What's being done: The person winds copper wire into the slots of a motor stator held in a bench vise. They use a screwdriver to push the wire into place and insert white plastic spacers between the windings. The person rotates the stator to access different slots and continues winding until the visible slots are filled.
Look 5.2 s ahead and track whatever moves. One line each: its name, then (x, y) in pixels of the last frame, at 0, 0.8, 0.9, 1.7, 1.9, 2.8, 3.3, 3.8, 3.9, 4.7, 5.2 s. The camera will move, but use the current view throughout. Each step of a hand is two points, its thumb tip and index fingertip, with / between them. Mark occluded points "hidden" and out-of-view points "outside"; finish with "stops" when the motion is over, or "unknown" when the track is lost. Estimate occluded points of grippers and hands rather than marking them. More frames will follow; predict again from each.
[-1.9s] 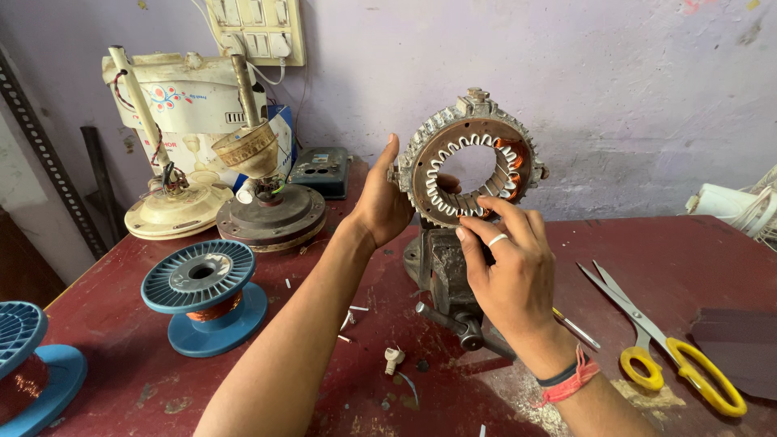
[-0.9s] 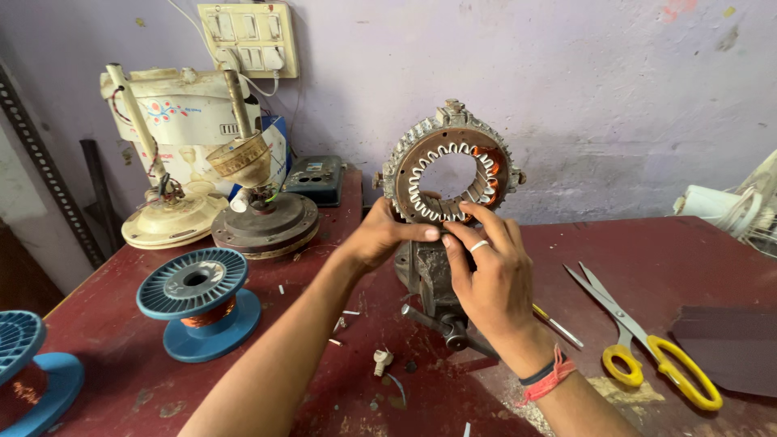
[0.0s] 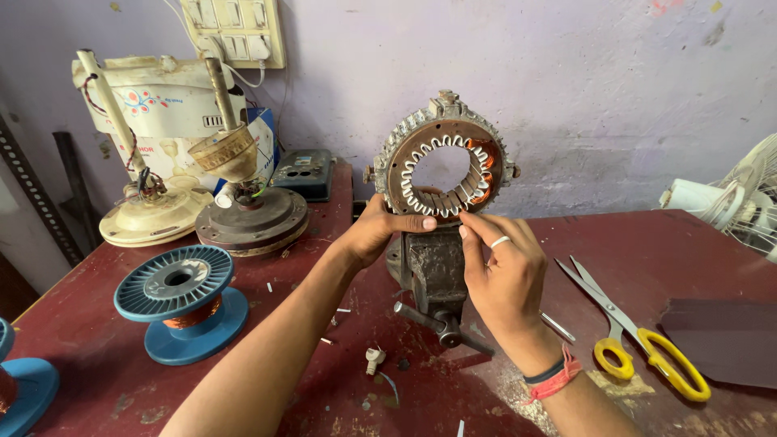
thin copper wire strand: (463, 209) (464, 216) (463, 217) (463, 219) (466, 217) (464, 216) (467, 229) (463, 229) (464, 230) (470, 229) (471, 229)
right hand: (464, 227)/(464, 213) (470, 235)/(467, 224) (470, 237)/(467, 226) (468, 240)/(467, 231) (470, 236)/(469, 226) (497, 186)/(486, 151) (464, 209)/(446, 168) (459, 211)/(448, 167) (456, 214)/(449, 167) (458, 215)/(445, 182) (459, 210)/(455, 166)

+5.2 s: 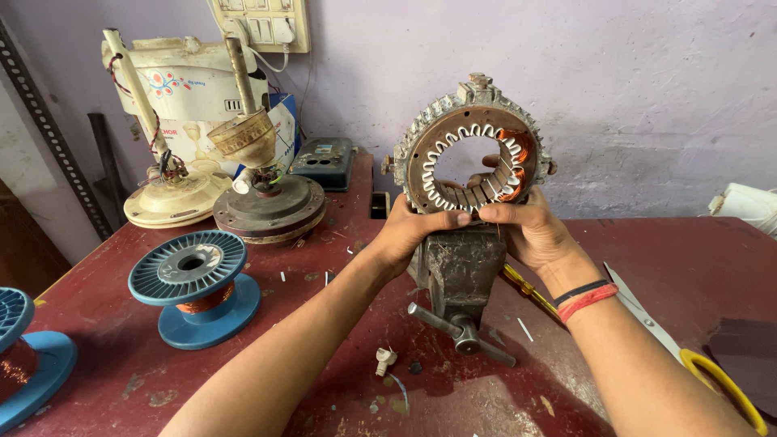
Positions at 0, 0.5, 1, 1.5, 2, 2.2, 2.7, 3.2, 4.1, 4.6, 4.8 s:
thin copper wire strand: (498, 232) (501, 232) (503, 232) (499, 231) (500, 231) (500, 232) (495, 224) (491, 215) hidden hidden hidden
left hand: (463, 220)/(461, 197) (463, 219)/(462, 194) (465, 218)/(464, 198) (463, 218)/(458, 197) (463, 218)/(464, 198) (463, 219)/(463, 198) (460, 219)/(462, 202) (460, 220)/(461, 201) (460, 223)/(460, 202) (387, 212)/(399, 194) (457, 251)/(498, 232)
right hand: (486, 211)/(484, 161) (486, 210)/(483, 166) (488, 209)/(471, 173) (486, 209)/(470, 173) (488, 208)/(471, 171) (489, 211)/(470, 172) (481, 213)/(465, 181) (500, 225)/(519, 204) (472, 325)/(490, 329) (458, 328)/(482, 336) (463, 328)/(480, 334)

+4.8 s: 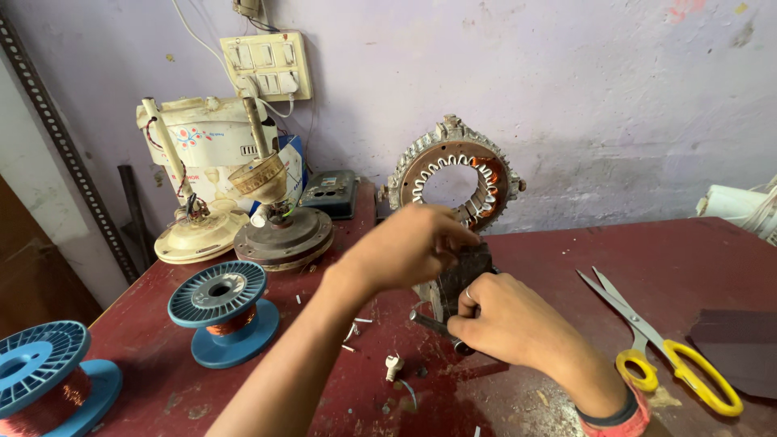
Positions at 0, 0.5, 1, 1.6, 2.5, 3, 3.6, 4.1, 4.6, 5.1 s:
thin copper wire strand: hidden (476, 256) (482, 225) (481, 226) (469, 228) (449, 233) (441, 226) (443, 230) (447, 230) (449, 230)
left hand: (446, 260)/(478, 242) (459, 262)/(468, 253) (458, 252)/(461, 243) (399, 188)/(362, 141) (445, 224)/(371, 150) (350, 148)/(406, 163) (373, 159)/(435, 182) (391, 169)/(434, 179) (389, 169)/(430, 186) (390, 170)/(425, 176)
right hand: (456, 324)/(472, 329) (492, 251)/(485, 263) (528, 220)/(513, 226) (495, 226)/(496, 242) (466, 238)/(476, 234) (450, 244)/(453, 234) (443, 233)/(447, 225) (442, 239)/(449, 228) (451, 239)/(454, 230) (451, 245)/(454, 232)

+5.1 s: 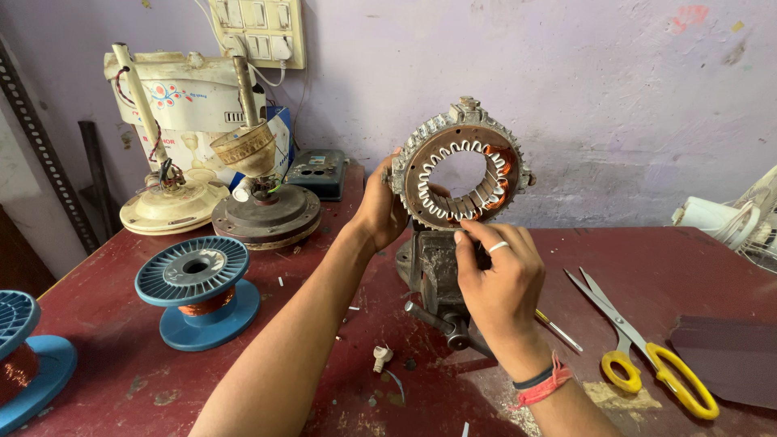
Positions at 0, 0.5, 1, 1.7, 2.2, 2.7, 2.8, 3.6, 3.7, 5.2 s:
thin copper wire strand: (460, 220) (469, 219) (476, 224) (483, 225) (486, 223) (488, 230) (491, 230) (489, 234) (489, 233) hidden
left hand: (396, 150)/(432, 160) (397, 149)/(432, 160) (402, 161)/(436, 166) (462, 223)/(442, 179) (463, 227)/(449, 188) (462, 227)/(455, 201) (461, 226)/(449, 195) (460, 225)/(450, 196) (461, 226)/(453, 198) (454, 224)/(441, 189)
right hand: (460, 235)/(465, 222) (471, 229)/(473, 221) (484, 227)/(479, 234) (479, 233)/(479, 240) (485, 233)/(496, 221) (492, 238)/(493, 238) (495, 240)/(496, 242) (503, 254)/(500, 259) (502, 246)/(499, 248) (468, 218)/(462, 172)

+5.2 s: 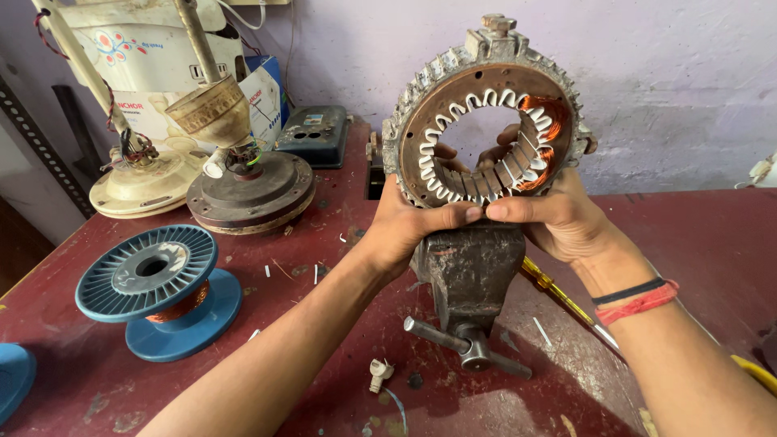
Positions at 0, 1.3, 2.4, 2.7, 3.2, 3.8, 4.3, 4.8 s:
yellow-handled screwdriver: (554, 291) hidden (573, 295) (653, 23) (486, 29) (432, 73) (401, 100) (362, 112)
left hand: (473, 215)/(456, 163) (495, 234)/(483, 176) (541, 223)/(444, 197) (505, 228)/(402, 185) (544, 240)/(538, 219) (570, 258)/(545, 235) (568, 269)/(549, 244) (568, 268)/(550, 241)
right hand: (494, 209)/(485, 139) (525, 227)/(502, 190) (586, 315)/(583, 306) (622, 107)/(613, 101) (489, 97)/(479, 100) (467, 137)/(451, 132) (457, 159)/(432, 151) (432, 141)/(408, 152)

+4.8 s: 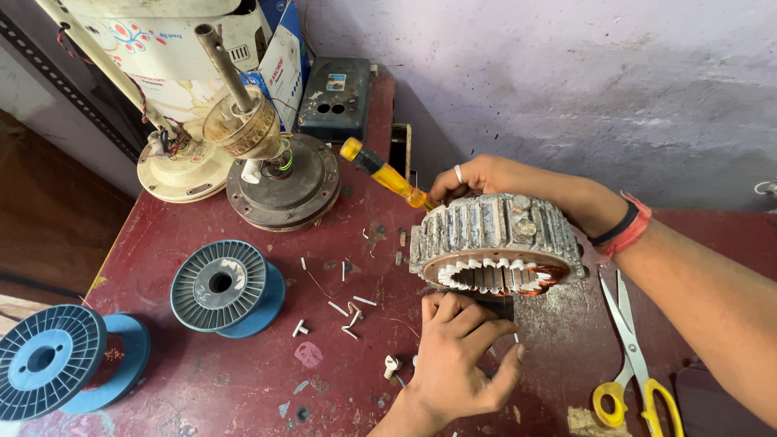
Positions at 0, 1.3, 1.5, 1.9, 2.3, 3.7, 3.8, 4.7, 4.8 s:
yellow-handled screwdriver: (395, 181) (597, 223) (559, 318) (534, 346) (537, 366) stops
thin copper wire strand: hidden hidden (488, 307) (488, 307) (488, 307) hidden hidden (509, 307) (512, 313)
left hand: (517, 356)/(513, 332) (444, 307)/(392, 222) (466, 312)/(442, 216) (482, 306)/(480, 255) stops
right hand: (449, 218)/(430, 213) (579, 251)/(577, 243) (550, 334)/(557, 333) (530, 362)/(543, 347) (530, 321)/(506, 267) (502, 302)/(496, 270) (507, 315)/(497, 284) (508, 334)/(492, 347) (511, 342)/(496, 357)

